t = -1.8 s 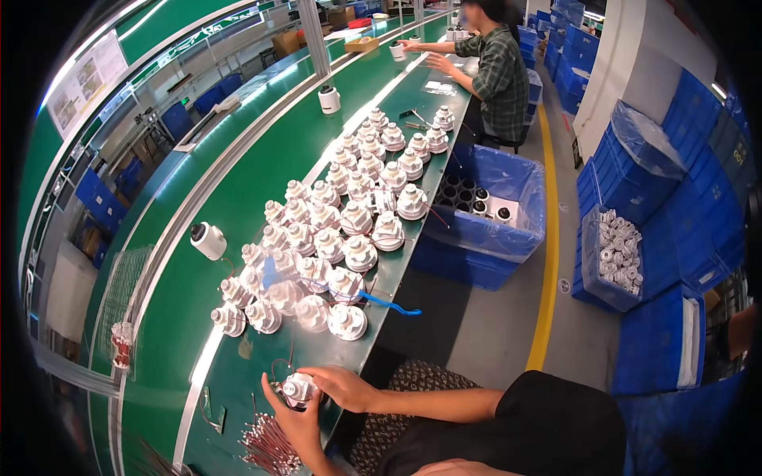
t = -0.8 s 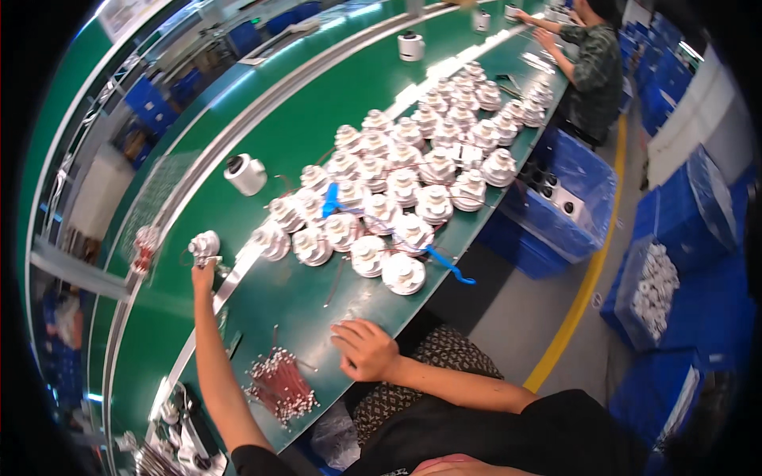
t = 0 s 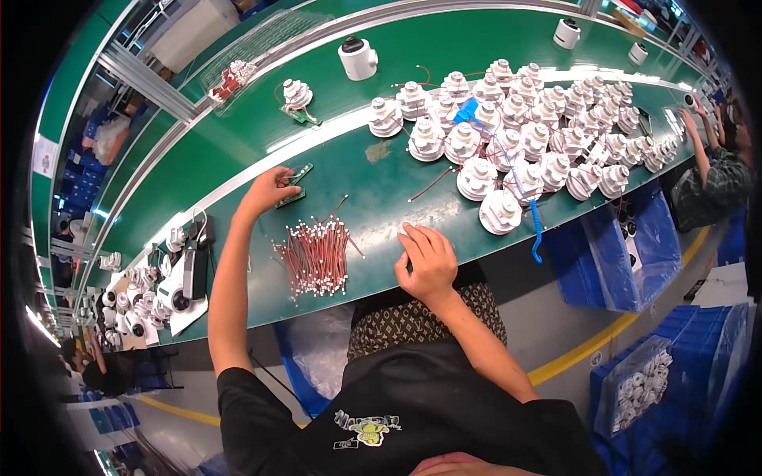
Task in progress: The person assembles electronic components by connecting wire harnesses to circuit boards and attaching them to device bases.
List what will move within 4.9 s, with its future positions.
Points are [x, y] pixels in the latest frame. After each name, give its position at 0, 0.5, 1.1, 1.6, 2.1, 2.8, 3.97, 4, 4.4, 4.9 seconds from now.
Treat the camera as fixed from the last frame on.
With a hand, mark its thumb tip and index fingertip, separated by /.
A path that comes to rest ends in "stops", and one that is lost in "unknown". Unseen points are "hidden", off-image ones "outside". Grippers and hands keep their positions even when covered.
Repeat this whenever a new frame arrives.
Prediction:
pair of green circuit boards joined by wires: [294, 186] [372, 183] [399, 203] [399, 203] [399, 203] [399, 203] [420, 211] [421, 213] [375, 219] [363, 213]
white round device base with wires: [500, 212] [500, 212] [500, 212] [500, 212] [500, 212] [500, 212] [500, 212] [500, 212] [501, 212] [418, 233]
left hand: [295, 184]/[290, 176] [363, 165]/[367, 153] [375, 212]/[370, 182] [349, 245]/[331, 231] [338, 226]/[328, 229] [421, 278]/[424, 279] [423, 226]/[411, 197] [420, 226]/[406, 198] [376, 235]/[345, 206] [343, 240]/[322, 215]
right hand: [406, 254]/[404, 237] [410, 247]/[406, 231] [408, 253]/[406, 241] [408, 254]/[406, 242] [408, 253]/[406, 242] [424, 263]/[417, 259] [481, 225]/[525, 202] [487, 222]/[535, 202] [480, 225]/[529, 203] [407, 257]/[433, 214]

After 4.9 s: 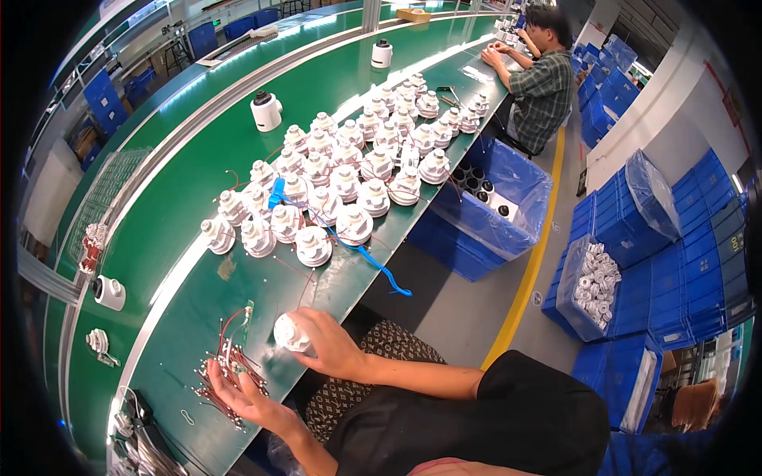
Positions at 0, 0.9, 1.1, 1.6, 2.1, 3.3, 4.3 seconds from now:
pair of green circuit boards joined by wires: [238, 345] [328, 344] [333, 346] [330, 351] [301, 412] [281, 387] [284, 379]
left hand: [238, 376]/[211, 364] [356, 370]/[302, 381] [359, 376]/[304, 384] [314, 386]/[319, 359] [288, 430]/[295, 400] [251, 381]/[260, 359] [253, 367]/[257, 349]
right hand: [300, 355]/[293, 311] [360, 305]/[343, 313] [361, 312]/[348, 319] [360, 331]/[349, 339] [270, 282]/[274, 273] [264, 334]/[256, 327] [272, 356]/[254, 348]

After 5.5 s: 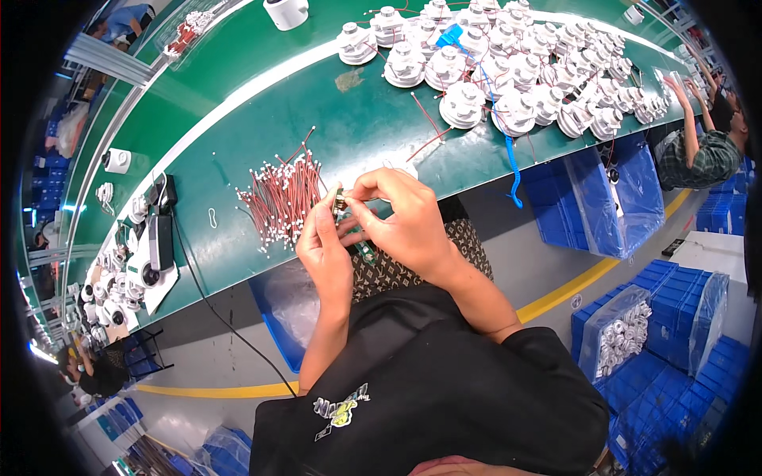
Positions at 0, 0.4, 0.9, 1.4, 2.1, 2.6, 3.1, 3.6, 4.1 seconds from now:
pair of green circuit boards joined by wires: [350, 224] [342, 209] [351, 235] [337, 230] [373, 210] [374, 210] [370, 215] [345, 212] [336, 194]
left hand: [319, 207]/[333, 188] [327, 212]/[334, 188] [318, 212]/[334, 189] [298, 210]/[313, 191] [340, 182]/[358, 158] [343, 183]/[357, 158] [346, 186]/[354, 162] [326, 174]/[324, 151] [323, 161]/[326, 141]
right hand: [358, 202]/[363, 192] [359, 206]/[364, 204] [428, 145]/[429, 138] [431, 132]/[431, 122] [382, 185]/[378, 175] [381, 185]/[380, 177] [379, 185]/[380, 179] [354, 180]/[356, 179] [363, 170]/[365, 171]

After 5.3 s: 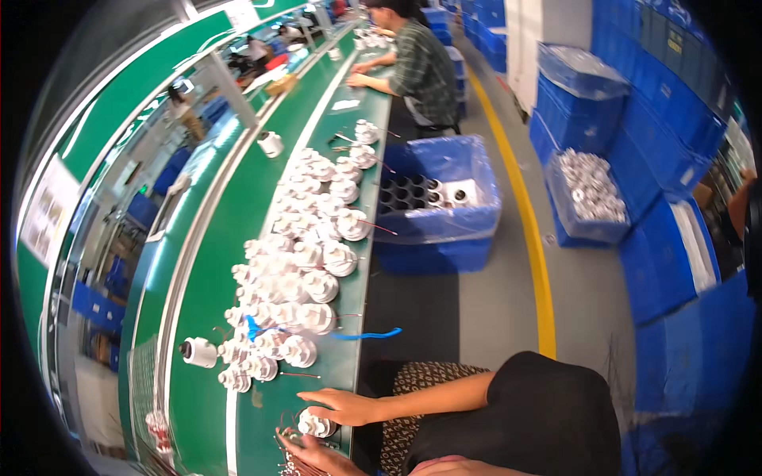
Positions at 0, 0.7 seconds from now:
pair of green circuit boards joined by wires: [289, 438] [258, 431]
white round device base with wires: [317, 421] [282, 427]
left hand: [308, 425]/[280, 424] [291, 430]/[249, 421]
right hand: [312, 411]/[302, 395] [323, 398]/[318, 398]

